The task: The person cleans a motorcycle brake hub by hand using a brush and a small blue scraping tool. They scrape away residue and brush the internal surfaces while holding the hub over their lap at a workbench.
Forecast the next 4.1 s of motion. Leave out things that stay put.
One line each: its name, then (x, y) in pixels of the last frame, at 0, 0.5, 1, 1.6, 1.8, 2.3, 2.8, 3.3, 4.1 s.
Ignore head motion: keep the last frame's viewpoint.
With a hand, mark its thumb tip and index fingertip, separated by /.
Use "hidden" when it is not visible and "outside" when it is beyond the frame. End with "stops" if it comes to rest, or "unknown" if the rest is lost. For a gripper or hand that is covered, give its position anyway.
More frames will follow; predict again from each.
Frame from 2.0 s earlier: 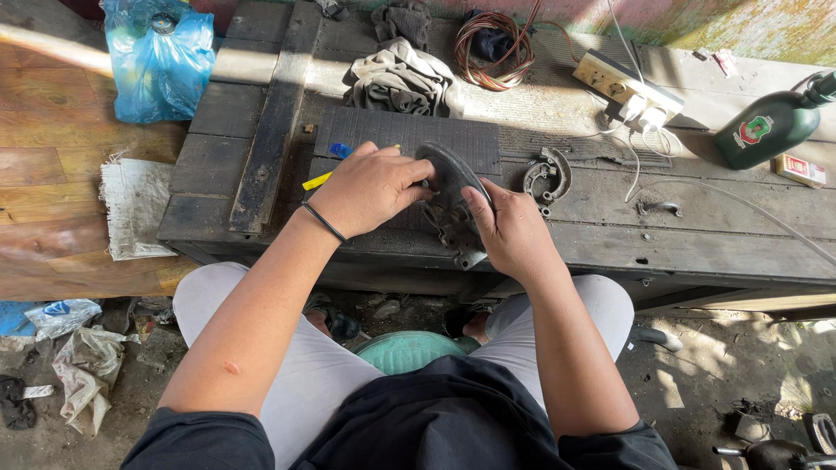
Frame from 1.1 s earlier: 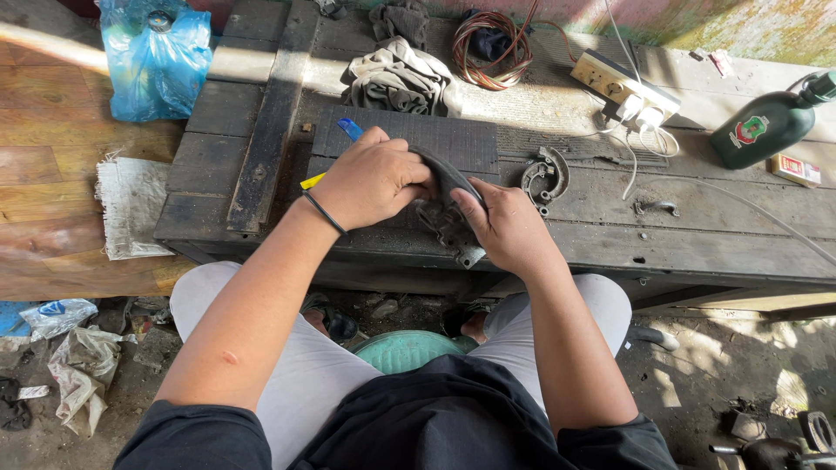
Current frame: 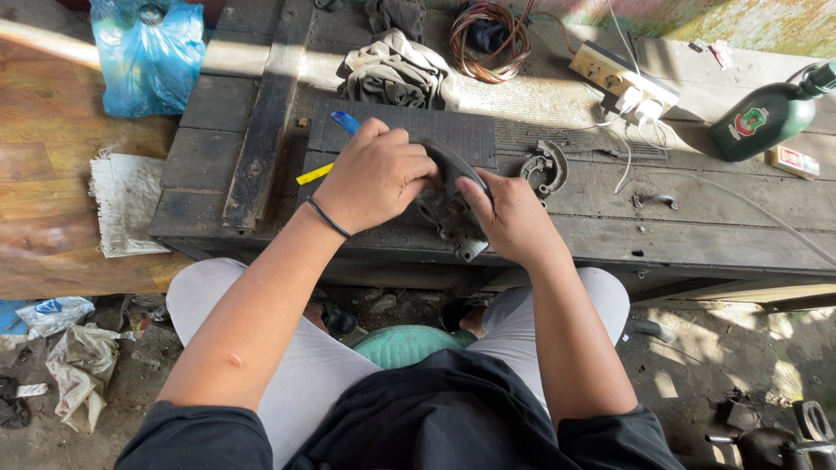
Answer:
dark metal motorcycle brake hub: (449, 198) (451, 199) (453, 183) (443, 183) stops
small blue-handled scraping tool: (346, 123) (344, 127) (310, 191) (325, 235) (325, 239) (329, 242) (322, 252) (322, 259) (326, 259)
left hand: (435, 176)/(426, 183) (429, 180)/(428, 184) (414, 186)/(417, 181) (423, 222)/(416, 228) (418, 221)/(416, 229) (421, 223)/(420, 228) (416, 226)/(421, 231) (413, 232)/(418, 233) (415, 226)/(422, 227)
right hand: (464, 180)/(463, 193) (469, 178)/(469, 197) (476, 156)/(475, 161) (457, 158)/(466, 159) (461, 154)/(468, 158) (458, 157)/(467, 158) (461, 154)/(471, 157) (461, 156)/(468, 159) (471, 152)/(476, 155)

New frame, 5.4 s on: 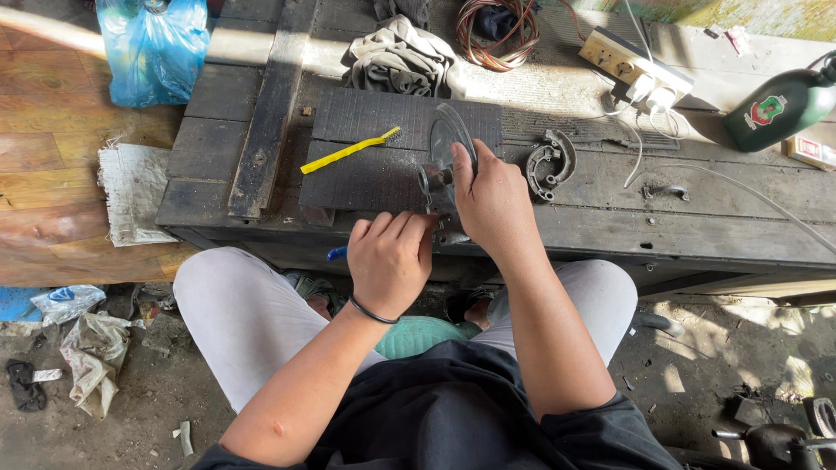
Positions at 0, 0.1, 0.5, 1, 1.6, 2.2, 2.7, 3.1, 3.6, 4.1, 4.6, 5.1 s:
small blue-handled scraping tool: (338, 253) (332, 248) (331, 252) (331, 254) (334, 246) (334, 248) (331, 258) (338, 258) (340, 264) (347, 272) (343, 263) (324, 263)
left hand: (426, 223)/(429, 231) (419, 212)/(422, 220) (417, 224)/(422, 227) (414, 216)/(423, 208) (422, 216)/(435, 221) (419, 217)/(431, 214) (419, 221)/(430, 219) (421, 213)/(432, 211) (427, 220)/(438, 223) (433, 234)/(444, 228) (425, 219)/(436, 219) (405, 213)/(417, 210)
right hand: (462, 144)/(472, 145) (461, 144)/(471, 146) (450, 147)/(464, 148) (454, 148)/(467, 149) (461, 141)/(474, 145) (457, 142)/(468, 145) (451, 152)/(464, 150) (454, 147)/(468, 146) (453, 151)/(469, 149) (462, 148)/(475, 147) (462, 150)/(475, 148) (437, 160)/(452, 157)

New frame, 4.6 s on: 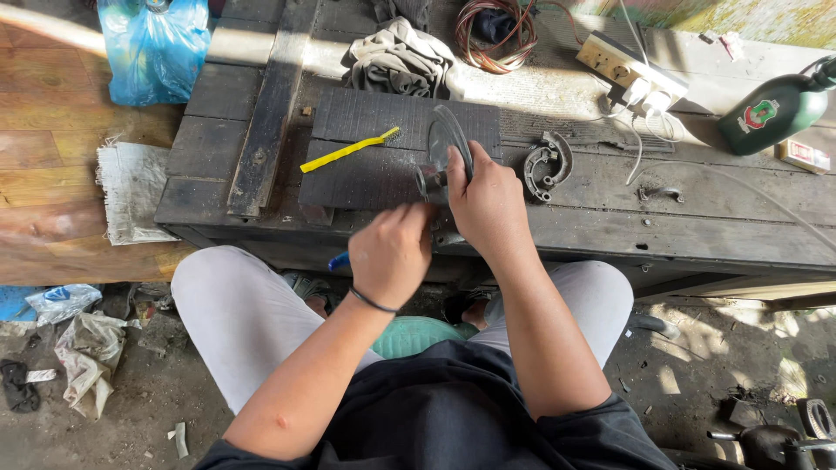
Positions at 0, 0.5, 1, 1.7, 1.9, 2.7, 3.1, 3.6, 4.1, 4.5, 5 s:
small blue-handled scraping tool: (340, 260) (321, 261) (329, 263) (341, 264) (337, 254) (330, 243) hidden hidden hidden hidden hidden
left hand: (420, 217)/(432, 217) (401, 211)/(413, 208) (411, 218)/(421, 218) (429, 234)/(440, 231) (422, 222)/(431, 220) (410, 214)/(422, 203) (414, 230)/(424, 212) (424, 249)/(444, 234) (420, 251)/(438, 234) (407, 241)/(423, 226) (405, 242)/(422, 223)
right hand: (457, 148)/(470, 147) (433, 158)/(447, 156) (448, 150)/(462, 151) (451, 150)/(465, 148) (457, 148)/(471, 145) (454, 148)/(466, 147) (468, 139)/(479, 141) (458, 144)/(472, 144) (464, 145)/(475, 144) (455, 149)/(468, 147) (453, 151)/(467, 148)

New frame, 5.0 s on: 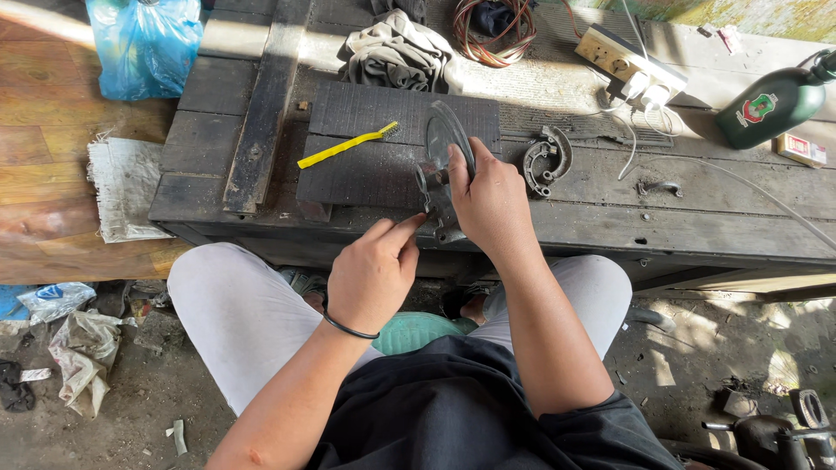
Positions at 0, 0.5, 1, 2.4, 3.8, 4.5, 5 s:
left hand: (408, 239)/(425, 220) (418, 241)/(437, 223) (437, 235)/(417, 198) (438, 233)/(413, 185) stops

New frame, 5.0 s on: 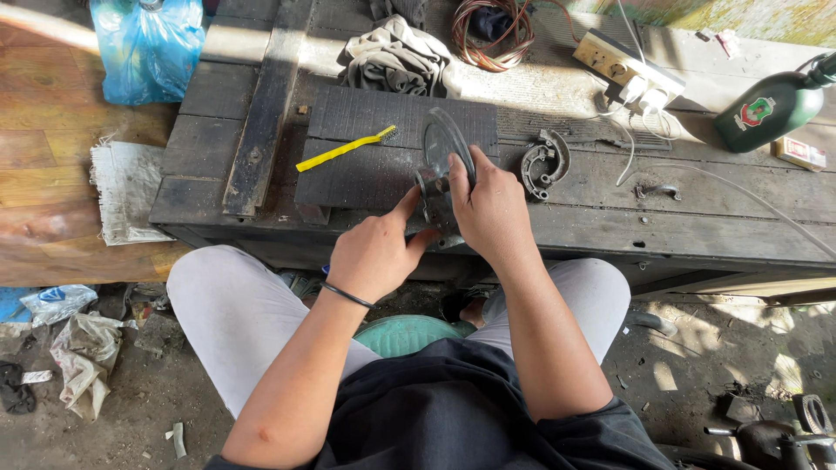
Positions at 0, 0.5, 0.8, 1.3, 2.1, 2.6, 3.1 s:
small blue-handled scraping tool: (327, 268) (327, 269) (331, 269) (330, 271) (334, 269) (333, 269) (343, 273)

